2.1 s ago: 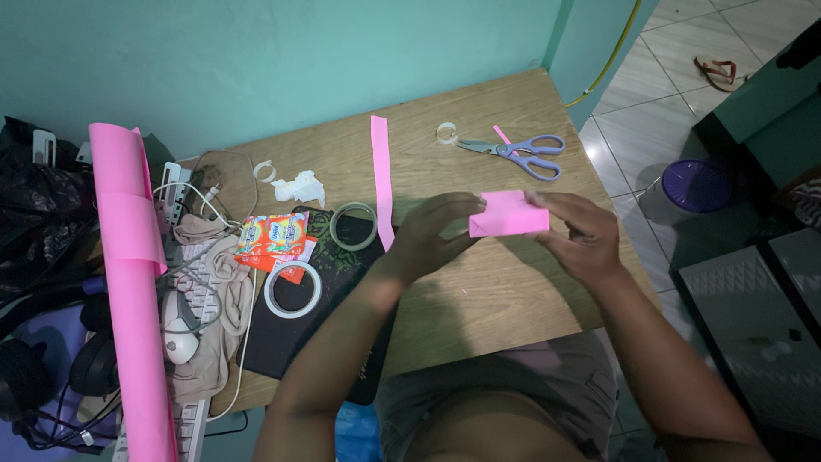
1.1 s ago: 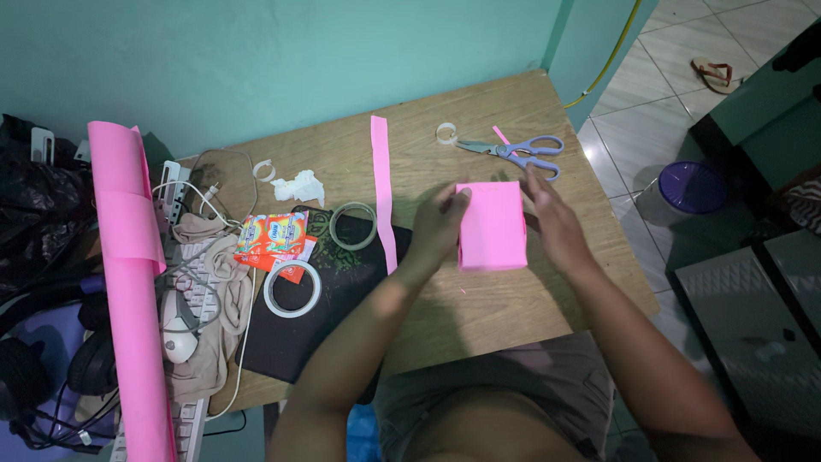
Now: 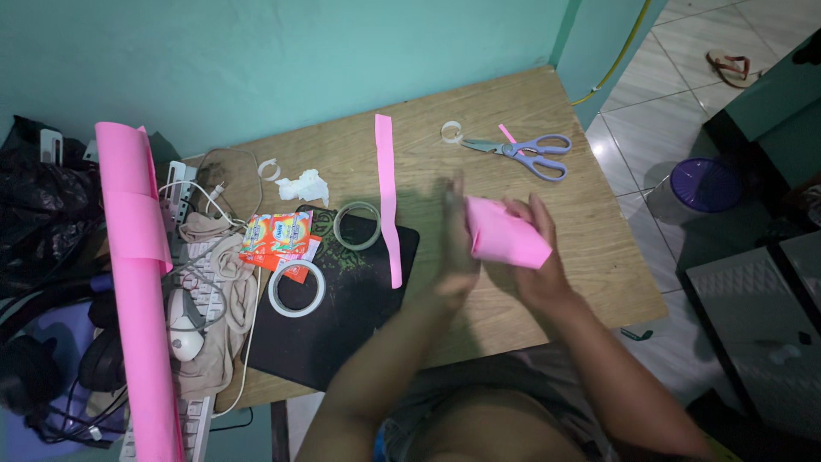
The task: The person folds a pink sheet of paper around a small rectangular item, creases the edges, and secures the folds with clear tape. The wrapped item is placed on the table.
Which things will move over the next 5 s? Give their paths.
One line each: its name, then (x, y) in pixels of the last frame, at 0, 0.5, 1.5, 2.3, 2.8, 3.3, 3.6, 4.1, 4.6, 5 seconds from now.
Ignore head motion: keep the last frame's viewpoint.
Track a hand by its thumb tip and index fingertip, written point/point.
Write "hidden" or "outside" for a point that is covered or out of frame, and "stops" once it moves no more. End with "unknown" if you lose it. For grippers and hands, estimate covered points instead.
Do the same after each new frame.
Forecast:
small box wrapped in pink paper: (505, 234) (528, 255) (526, 234) (540, 231) (524, 187) (516, 210) (515, 210) (521, 212) (527, 209) (520, 217)
left hand: (465, 200)/(453, 171) (502, 261)/(462, 215) (495, 226)/(481, 197) (510, 233)/(491, 242) (496, 218)/(490, 191) (477, 233)/(479, 209) (478, 215)/(470, 187) (507, 232)/(491, 207) (508, 232)/(490, 213) (497, 210)/(499, 205)
right hand: (504, 243)/(534, 195) (538, 280)/(589, 220) (547, 243)/(576, 212) (574, 236)/(578, 235) (550, 215)/(566, 179) (548, 225)/(557, 197) (540, 231)/(561, 205) (524, 241)/(553, 183) (565, 210)/(565, 173) (542, 235)/(554, 209)

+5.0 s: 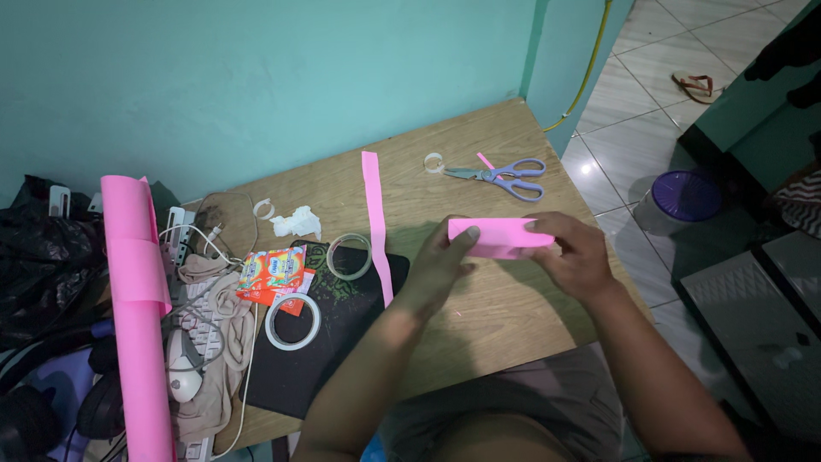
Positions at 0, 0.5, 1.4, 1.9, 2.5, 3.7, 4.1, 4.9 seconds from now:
small box wrapped in pink paper: (502, 237) (509, 269) (512, 266) (513, 270) (508, 233) (460, 196) (499, 206) (524, 236)
left hand: (479, 232)/(482, 227) (498, 258)/(502, 240) (506, 264)/(509, 253) (494, 250)/(504, 246) (493, 245)/(485, 222) (466, 242)/(459, 242) (495, 256)/(488, 245) (495, 271)/(493, 239)
right hand: (524, 253)/(532, 228) (526, 254)/(521, 240) (521, 263)/(519, 252) (547, 246)/(544, 255) (523, 245)/(522, 233) (592, 203)/(601, 209) (539, 240)/(549, 237) (564, 228)/(581, 185)

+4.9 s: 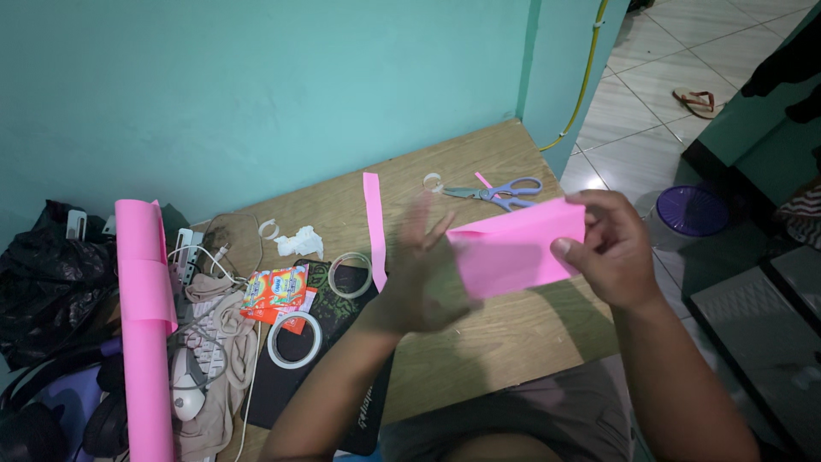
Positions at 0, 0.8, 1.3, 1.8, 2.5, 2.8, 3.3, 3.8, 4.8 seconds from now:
small box wrapped in pink paper: (516, 249) (512, 266) (484, 261) (500, 233) (498, 236) (493, 233) (484, 239) (513, 258) (498, 224)
left hand: (484, 283)/(481, 252) (488, 255)/(487, 245) (464, 249)/(463, 241) (493, 272)/(470, 236) (502, 287)/(499, 278) (493, 294)/(492, 286) (486, 297)/(461, 300) (460, 251)/(453, 242) (508, 287)/(503, 282)
right hand: (554, 241)/(569, 198) (531, 246)/(532, 240) (556, 223)/(555, 223) (522, 243)/(523, 230) (514, 288)/(521, 274) (557, 268)/(568, 278) (545, 265)/(565, 272) (533, 311)/(540, 249) (508, 298)/(521, 285)

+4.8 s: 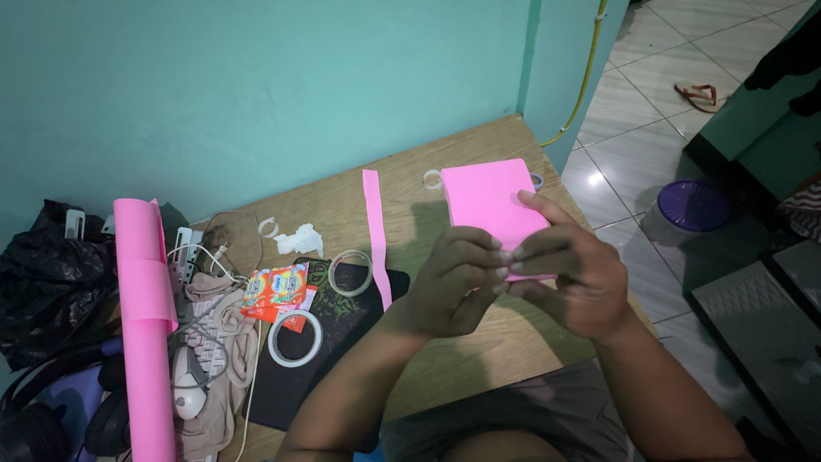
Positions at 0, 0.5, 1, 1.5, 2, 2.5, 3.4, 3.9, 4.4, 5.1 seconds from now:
small box wrapped in pink paper: (496, 218) (525, 230) (508, 252) (519, 265) (508, 270) (483, 231) (488, 221) (484, 226) (474, 203) (473, 260)
left hand: (508, 282)/(503, 277) (509, 336)/(518, 316) (493, 265)/(452, 207) (489, 271)/(478, 245) (493, 282)/(483, 248) (444, 232)/(451, 220) (441, 242)/(443, 222) (446, 232)/(448, 219) (449, 212)/(472, 210) (457, 279)/(466, 268)
right hand: (507, 292)/(520, 279) (519, 314)/(532, 315) (560, 257)/(592, 197) (538, 271)/(547, 260) (516, 282)/(523, 259) (520, 234)/(514, 215) (537, 227)/(525, 213) (524, 233)/(527, 197) (480, 254)/(474, 235) (487, 309)/(492, 207)

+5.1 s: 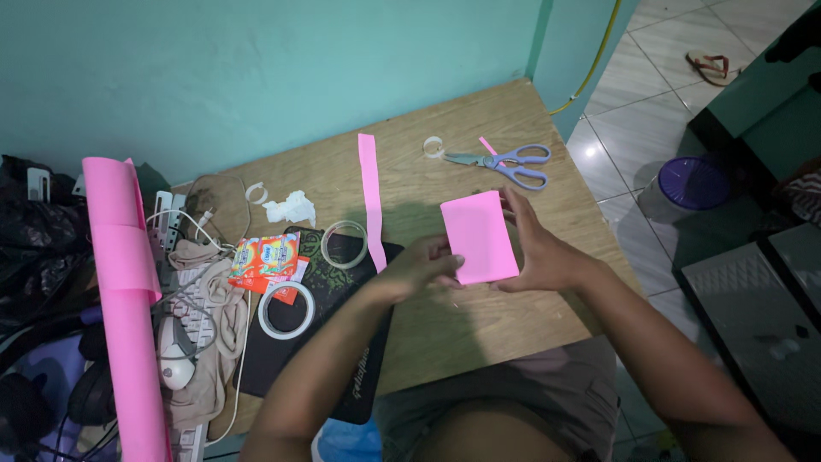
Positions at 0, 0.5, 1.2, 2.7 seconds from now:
left hand: (464, 258)/(472, 246) (462, 289)/(432, 195) (460, 281)/(438, 203) (344, 206)/(373, 186)
right hand: (494, 290)/(506, 183) (492, 292)/(501, 191) (492, 278)/(480, 195) (610, 169)/(571, 157)

